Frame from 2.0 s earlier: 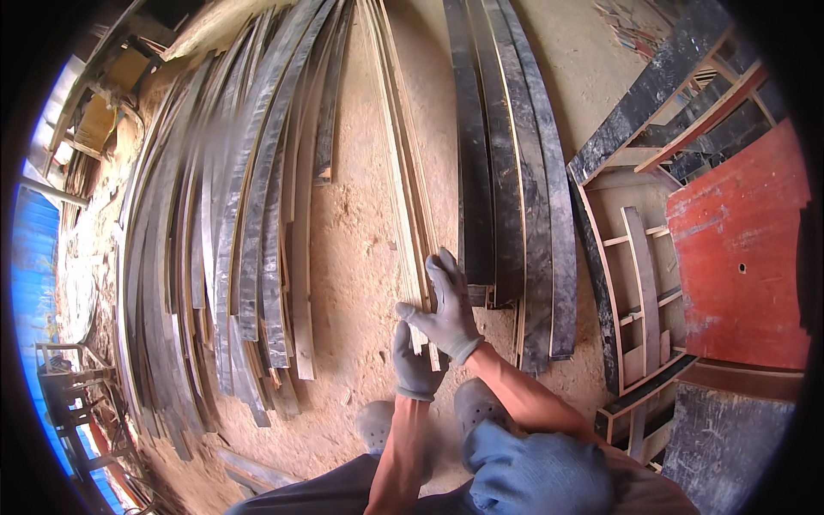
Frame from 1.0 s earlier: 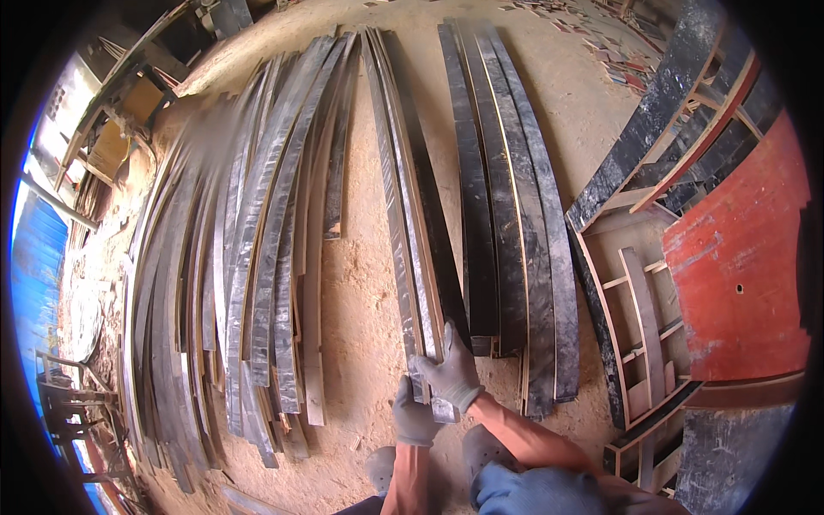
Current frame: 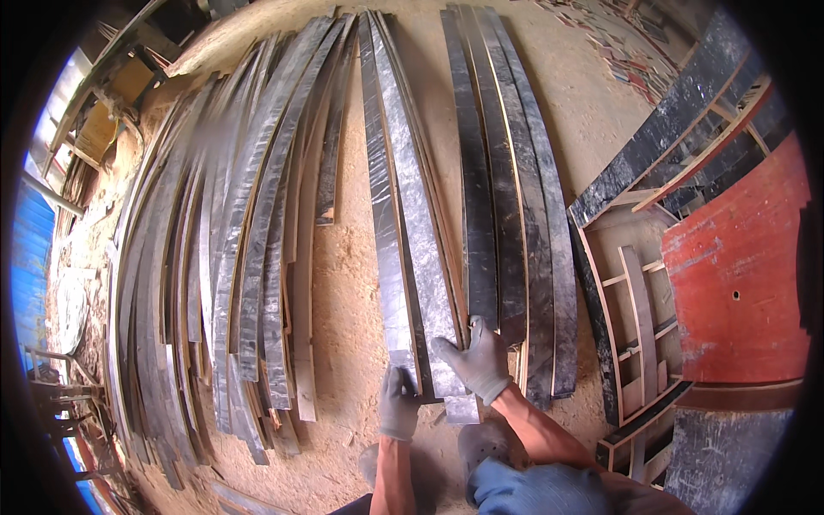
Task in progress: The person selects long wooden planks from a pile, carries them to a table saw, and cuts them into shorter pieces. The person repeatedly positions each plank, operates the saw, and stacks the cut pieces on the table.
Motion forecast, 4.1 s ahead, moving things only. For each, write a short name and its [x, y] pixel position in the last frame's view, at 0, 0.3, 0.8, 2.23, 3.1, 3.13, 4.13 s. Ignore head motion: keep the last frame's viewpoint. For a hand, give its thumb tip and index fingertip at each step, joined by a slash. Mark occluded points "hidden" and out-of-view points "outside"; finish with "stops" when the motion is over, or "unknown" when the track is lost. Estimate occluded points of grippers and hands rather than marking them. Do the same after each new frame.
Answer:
bundle of long dark planks: [386, 206] [384, 211] [409, 209] [400, 215] [414, 229] [409, 234] [409, 204]
bunch of long grey plywood strips: [422, 212] [426, 216] [429, 217] [429, 218] [437, 231] [433, 235] [438, 207]
left hand: [395, 374]/[404, 368] [389, 376]/[393, 380] [429, 393]/[425, 389] [419, 397]/[421, 381] [424, 390]/[427, 367] [422, 391]/[426, 369] [405, 391]/[411, 390]
right hand: [435, 341]/[464, 328] [447, 335]/[458, 326] [428, 347]/[445, 331] [416, 333]/[441, 316] [418, 336]/[447, 316] [417, 336]/[445, 316] [429, 332]/[443, 311]

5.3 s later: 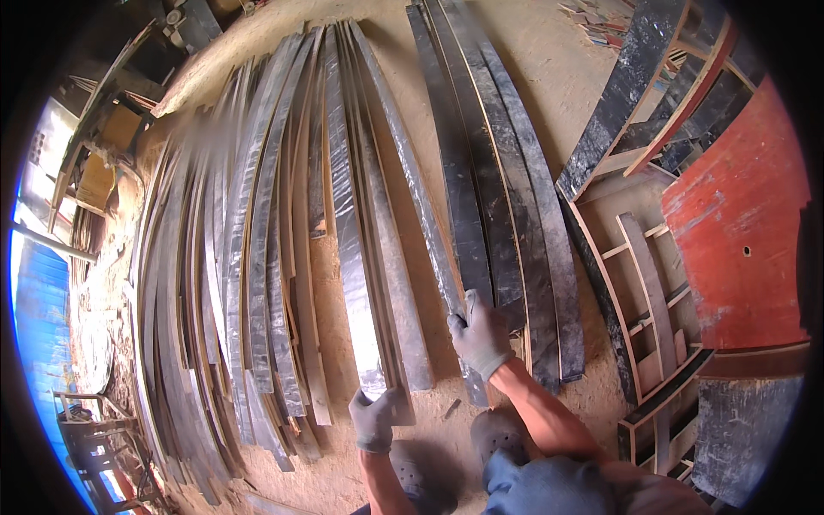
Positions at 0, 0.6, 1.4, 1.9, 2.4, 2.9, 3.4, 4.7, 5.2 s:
bundle of long dark planks: [358, 219] [377, 225] [292, 375] [318, 421] [248, 514] hidden hidden hidden hidden
bunch of long grey plywood strips: [402, 219] [408, 223] [316, 348] [316, 348] [316, 348] [316, 348] [316, 348] hidden hidden
left hand: [392, 390]/[390, 384] [406, 390]/[435, 371] [361, 495]/[363, 486] outside outside unknown
right hand: [454, 314]/[464, 307] [401, 333]/[401, 325] [339, 436]/[324, 423] [314, 289]/[318, 305] [218, 330]/[219, 349] unknown

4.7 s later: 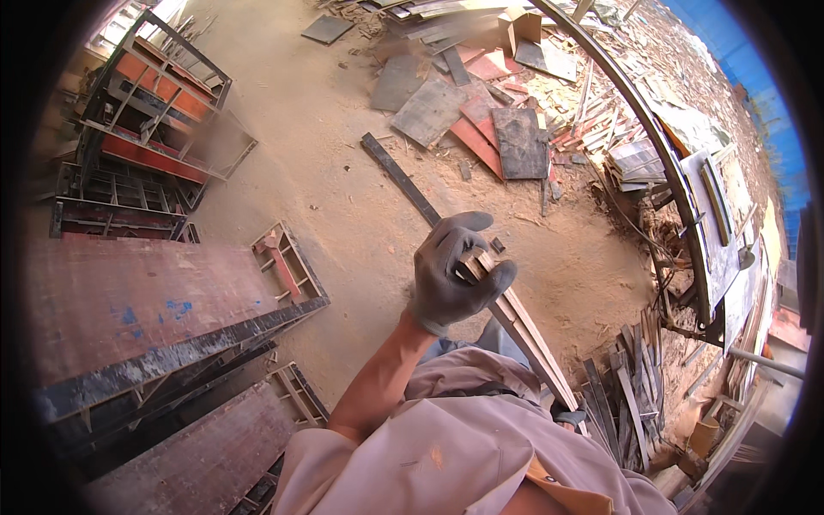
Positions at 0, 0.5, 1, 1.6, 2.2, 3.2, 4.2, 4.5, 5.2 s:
bundle of long dark planks: [547, 367] [429, 241] [393, 207] [401, 205] [401, 181] [500, 225] [667, 300] [690, 308] [728, 309]
single long black plank: [422, 203] [422, 203] [422, 203] [422, 203] [417, 181] hidden hidden hidden hidden
left hand: [502, 260]/[480, 241] [342, 109]/[338, 119] [323, 115]/[324, 123] [367, 138]/[366, 140] [314, 83]/[314, 81] [354, 21]/[353, 28] [730, 192]/[722, 158] [761, 231]/[749, 179] [744, 227]/[745, 210]
right hand: [585, 397]/[581, 396] [504, 316]/[494, 315] [429, 235]/[426, 242] [436, 244]/[433, 250] [429, 215]/[427, 215] [507, 182]/[510, 178] [604, 430]/[601, 414] [620, 422]/[620, 407] [702, 411]/[701, 399]

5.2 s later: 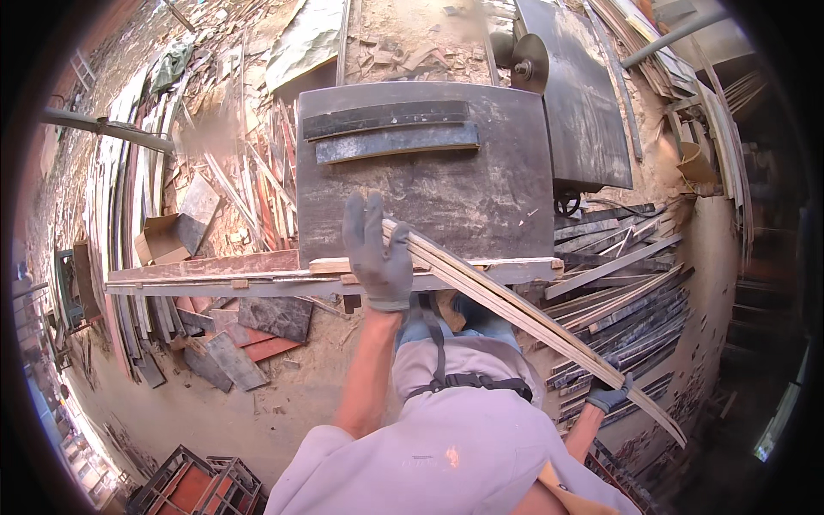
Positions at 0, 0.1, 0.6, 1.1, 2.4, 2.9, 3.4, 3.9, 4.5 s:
bundle of long dark planks: [547, 332] [559, 318] [615, 281] [593, 257] [587, 261] [582, 264] [578, 265] [600, 276] [627, 250]
sliding saw table with fence: [425, 183] [425, 183] [425, 183] [425, 183] [465, 179] [461, 185] [467, 187] [459, 172] [459, 178]
left hand: [434, 238]/[402, 204] [488, 273]/[486, 225] [572, 280]/[565, 253] [532, 256]/[531, 236] [492, 258]/[494, 243] [492, 257]/[491, 244] [489, 257]/[488, 245] [491, 244]/[486, 232] [503, 251]/[495, 228]
right hand: [631, 373]/[621, 361] [650, 360]/[638, 348] [703, 289]/[694, 289] [654, 240]/[646, 245] [614, 256]/[637, 246] [601, 266]/[598, 250] [600, 267]/[596, 248] [596, 270]/[595, 249] [609, 267]/[606, 253]

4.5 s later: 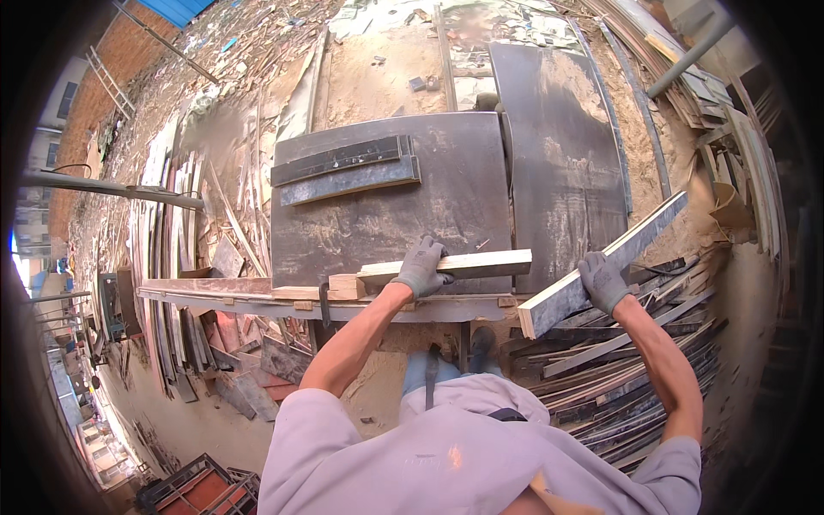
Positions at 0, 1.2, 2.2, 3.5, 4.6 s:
bundle of long dark planks: [612, 261] [551, 204] [547, 279] [553, 284] [577, 285]
sliding saw table with fence: [393, 209] [393, 209] [393, 209] [416, 211] [410, 229]
stack of short dark plank pieces: [444, 267] [348, 195] stops
left hand: [447, 274]/[439, 252] [402, 218]/[411, 228] [407, 269]/[404, 260] [431, 281]/[427, 271] [430, 273]/[424, 268]
right hand: [590, 283]/[583, 267] [508, 221]/[503, 212] [629, 274]/[621, 257] [613, 291]/[609, 270] [614, 282]/[609, 259]

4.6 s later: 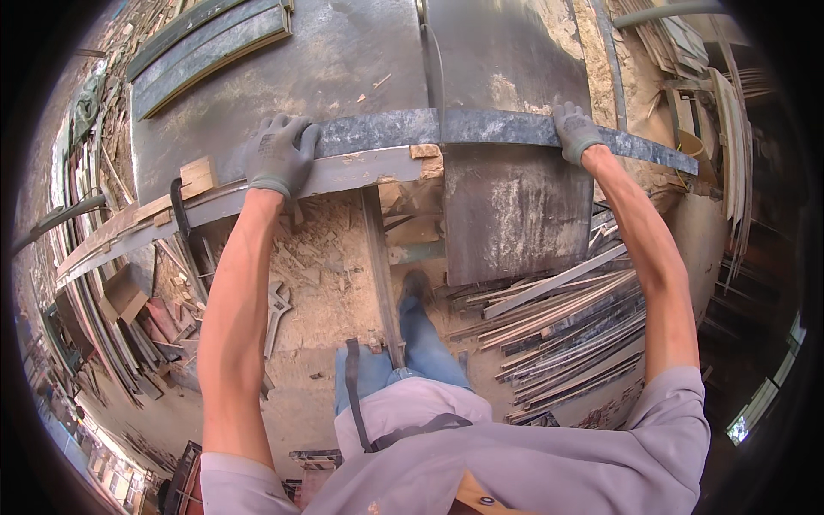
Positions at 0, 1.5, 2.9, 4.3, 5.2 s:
bundle of long dark planks: [528, 129] [525, 47] [438, 52] [469, 157] [487, 162]
sliding saw table with fence: [283, 77] [265, 86] [265, 86] [269, 92] [301, 69]
stack of short dark plank pieces: [332, 138] [199, 62] [202, 19] stops
left hand: [313, 128]/[307, 126] [204, 80]/[208, 99] [193, 130]/[202, 133] [320, 169]/[316, 141] [321, 158]/[320, 137]
right hand: [571, 141]/[560, 113] [530, 51]/[513, 34] [450, 73]/[415, 32] [563, 181]/[555, 153] [571, 185]/[568, 154]

